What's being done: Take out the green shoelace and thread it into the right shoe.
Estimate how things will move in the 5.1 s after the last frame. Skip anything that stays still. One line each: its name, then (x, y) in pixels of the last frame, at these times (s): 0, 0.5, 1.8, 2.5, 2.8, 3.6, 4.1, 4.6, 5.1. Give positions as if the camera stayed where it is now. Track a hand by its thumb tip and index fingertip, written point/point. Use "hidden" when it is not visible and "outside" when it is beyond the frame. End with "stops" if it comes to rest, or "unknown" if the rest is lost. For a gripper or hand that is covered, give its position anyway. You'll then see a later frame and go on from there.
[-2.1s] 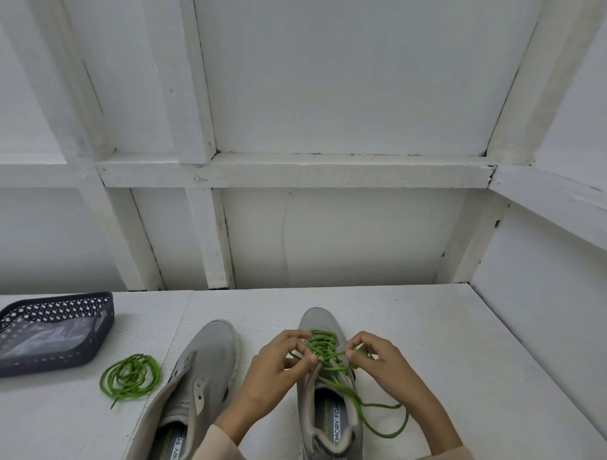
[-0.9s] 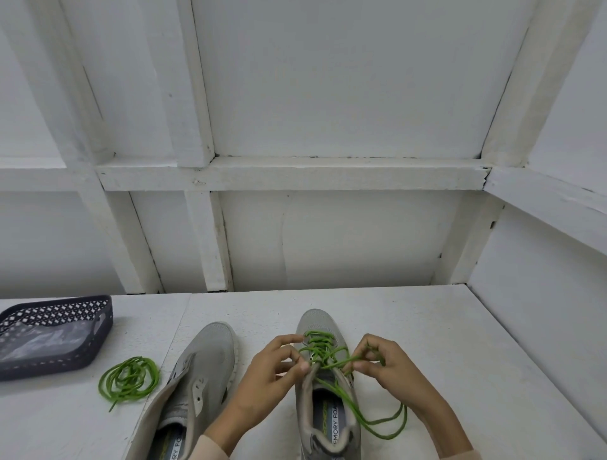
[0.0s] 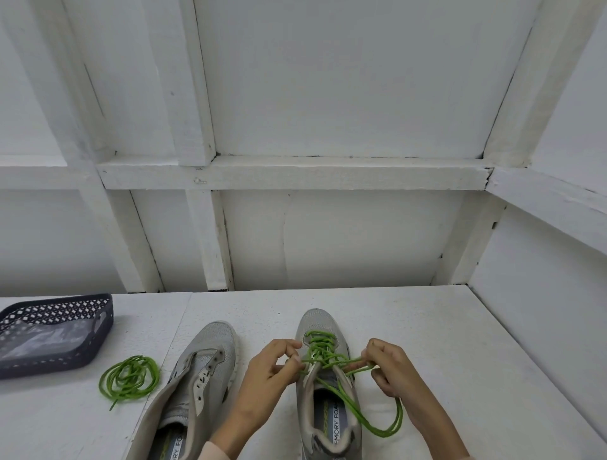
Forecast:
grey sneaker: (327, 391) (327, 391) (327, 391) (327, 391) (328, 396) (330, 398) (333, 397) (331, 398) (329, 403)
green shoelace: (331, 362) (332, 362) (331, 361) (333, 365) (336, 373) (332, 361) (330, 364) (326, 361) (326, 327)
left hand: (301, 359)/(298, 367) (309, 360)/(304, 364) (309, 354)/(306, 361) (309, 356)/(308, 346) (326, 383)/(315, 338) (323, 393)/(311, 331) (363, 386)/(333, 346) (359, 389)/(324, 336) (336, 338)/(330, 335)
right hand: (361, 351)/(376, 361) (345, 358)/(347, 364) (359, 335)/(353, 353) (364, 362)/(371, 386) (367, 439)/(386, 453) (337, 322)/(373, 350) (315, 321)/(366, 332) (305, 316)/(358, 319) (314, 264)/(327, 293)

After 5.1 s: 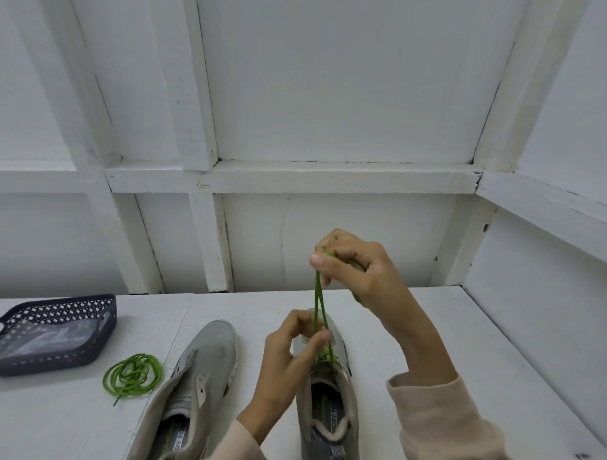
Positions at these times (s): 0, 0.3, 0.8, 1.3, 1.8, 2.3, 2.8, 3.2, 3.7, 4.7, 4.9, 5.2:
green shoelace: (322, 318) (323, 318) (324, 312) (326, 305) (319, 303) (323, 309) (326, 314) (324, 323) (319, 336) (320, 349) (318, 353) (321, 356)
left hand: (332, 331)/(327, 327) (326, 284)/(316, 273) (342, 269)/(330, 263) (337, 251)/(340, 256) (313, 232)/(315, 238) (330, 237)/(335, 255) (334, 248)/(336, 268) (308, 253)/(313, 272) (231, 276)/(240, 290) (297, 345)/(302, 341) (273, 360)/(277, 358) (301, 371)/(300, 362)
right hand: (310, 258)/(323, 284) (319, 239)/(323, 263) (332, 218)/(334, 239) (355, 243)/(345, 259) (352, 278)/(349, 280) (318, 297)/(318, 292) (323, 278)/(315, 275) (362, 276)/(362, 284) (415, 298)/(419, 310) (339, 347)/(343, 352) (377, 363)/(380, 368) (349, 374)/(355, 381)

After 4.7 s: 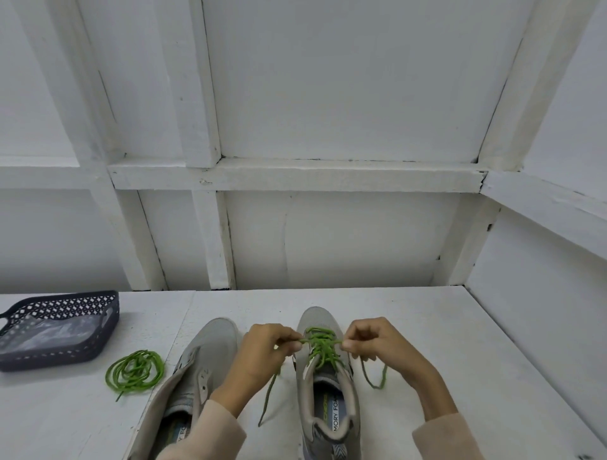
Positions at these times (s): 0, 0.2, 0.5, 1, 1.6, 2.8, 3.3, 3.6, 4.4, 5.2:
left hand: (299, 343)/(304, 340) (275, 358)/(279, 355) (303, 369)/(302, 361) (294, 367)/(293, 379) (286, 324)/(304, 334) (311, 307)/(326, 293) (321, 316)/(318, 311) (322, 317)/(317, 314) (324, 332)/(319, 324) (325, 334)/(332, 329)
right hand: (342, 346)/(346, 350) (379, 362)/(382, 367) (352, 372)/(357, 380) (364, 365)/(373, 383) (384, 330)/(369, 339) (335, 322)/(323, 305) (332, 328)/(336, 315) (330, 328)/(348, 292) (329, 329)/(340, 317) (334, 340)/(330, 347)

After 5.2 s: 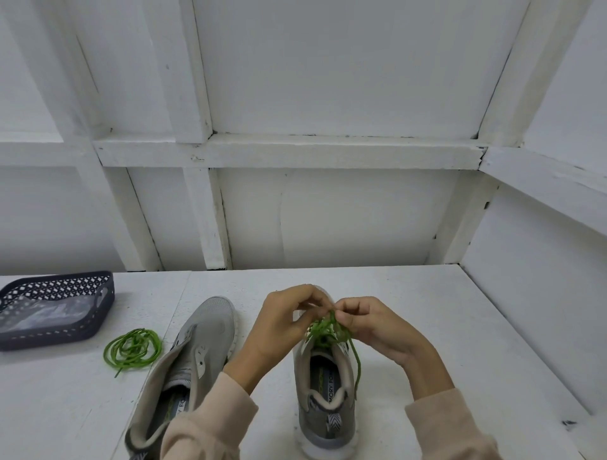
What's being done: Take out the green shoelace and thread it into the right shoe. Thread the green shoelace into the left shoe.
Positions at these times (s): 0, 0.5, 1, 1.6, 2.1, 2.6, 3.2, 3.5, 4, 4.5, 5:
grey sneaker: (323, 370) (323, 370) (323, 370) (321, 365) (321, 364) (315, 358) stops
green shoelace: (326, 328) (321, 322) (318, 331) (312, 342) stops
green shoelace: (133, 350) (133, 350) (133, 350) (133, 350) (133, 350) (146, 351) (168, 304) (185, 291) (187, 318) (199, 328) (213, 332)
left hand: (321, 310)/(328, 305) (296, 310)/(298, 307) (264, 331)/(265, 333) (306, 338)/(315, 327) (294, 354)/(289, 314) (130, 343)/(132, 342) (117, 270)/(118, 277) (74, 251)/(81, 255) (12, 262)/(23, 257) (80, 323)/(98, 328) (162, 271)/(167, 271)
right hand: (330, 316)/(326, 322) (349, 321)/(343, 321) (377, 344)/(374, 343) (333, 317)/(329, 311) (336, 312)/(340, 298) (214, 314)/(211, 289) (185, 280)/(182, 281) (267, 260)/(255, 255) (332, 266)/(335, 268) (245, 337)/(242, 348) (292, 267)/(293, 267)

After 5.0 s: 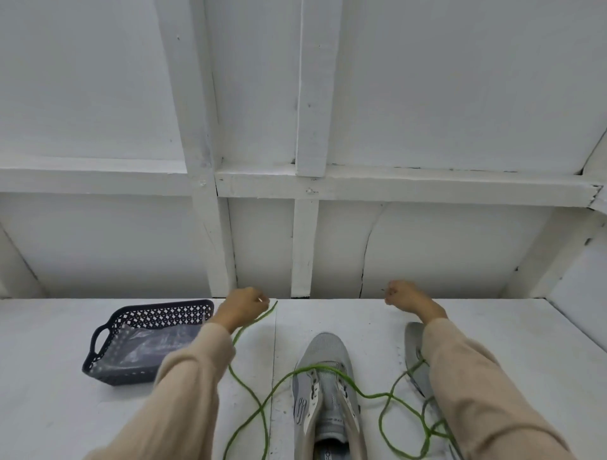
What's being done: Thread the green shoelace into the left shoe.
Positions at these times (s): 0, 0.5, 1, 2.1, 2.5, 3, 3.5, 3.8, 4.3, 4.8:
green shoelace: (321, 369) (320, 373) (325, 369) (327, 260) (333, 324) stops
left hand: (265, 303)/(265, 301) (264, 312)/(271, 303) (300, 349)/(304, 349) (298, 277)/(300, 275) (302, 357)/(304, 355) (300, 365)/(305, 364) (303, 357)/(307, 356) (303, 355)/(307, 355) (308, 366)/(307, 365) (326, 363)/(321, 358)
right hand: (390, 301)/(389, 300) (401, 305)/(398, 306) (352, 326)/(352, 330) (352, 263)/(353, 261) (347, 366)/(346, 366) (354, 366)/(350, 364) (354, 357)/(346, 360) (352, 366)/(347, 365) (347, 372)/(349, 370) (335, 365)/(342, 360)

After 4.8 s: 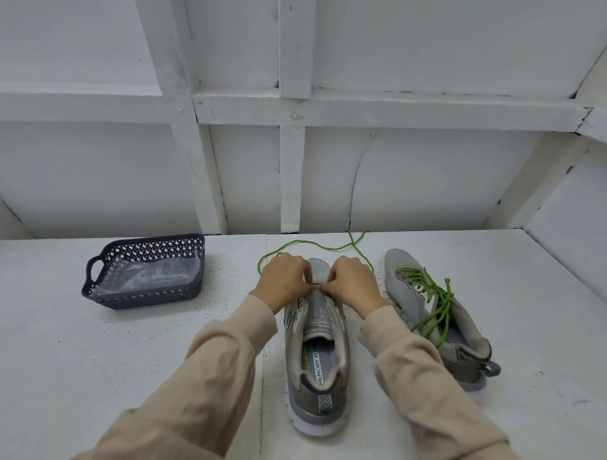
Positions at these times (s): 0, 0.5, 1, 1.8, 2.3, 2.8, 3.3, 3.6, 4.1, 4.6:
green shoelace: (320, 247) (318, 245) (319, 245) (322, 245) (304, 251) (314, 204) (317, 250) (321, 248) (314, 229) (316, 232)
left hand: (314, 282)/(310, 280) (309, 281)/(306, 268) (305, 277)/(305, 269) (319, 288)/(315, 270) (330, 280)/(326, 275) (325, 275)/(321, 283) (319, 269)/(325, 276) (314, 271)/(320, 266) (324, 276)/(320, 281) (329, 277)/(326, 279)
right hand: (322, 284)/(329, 280) (322, 275)/(318, 266) (321, 284)/(316, 280) (316, 278)/(311, 275) (311, 239)/(305, 239) (329, 98)/(331, 87) (322, 235)/(326, 237) (299, 266)/(309, 270) (298, 205)/(303, 200) (327, 205)/(320, 191)

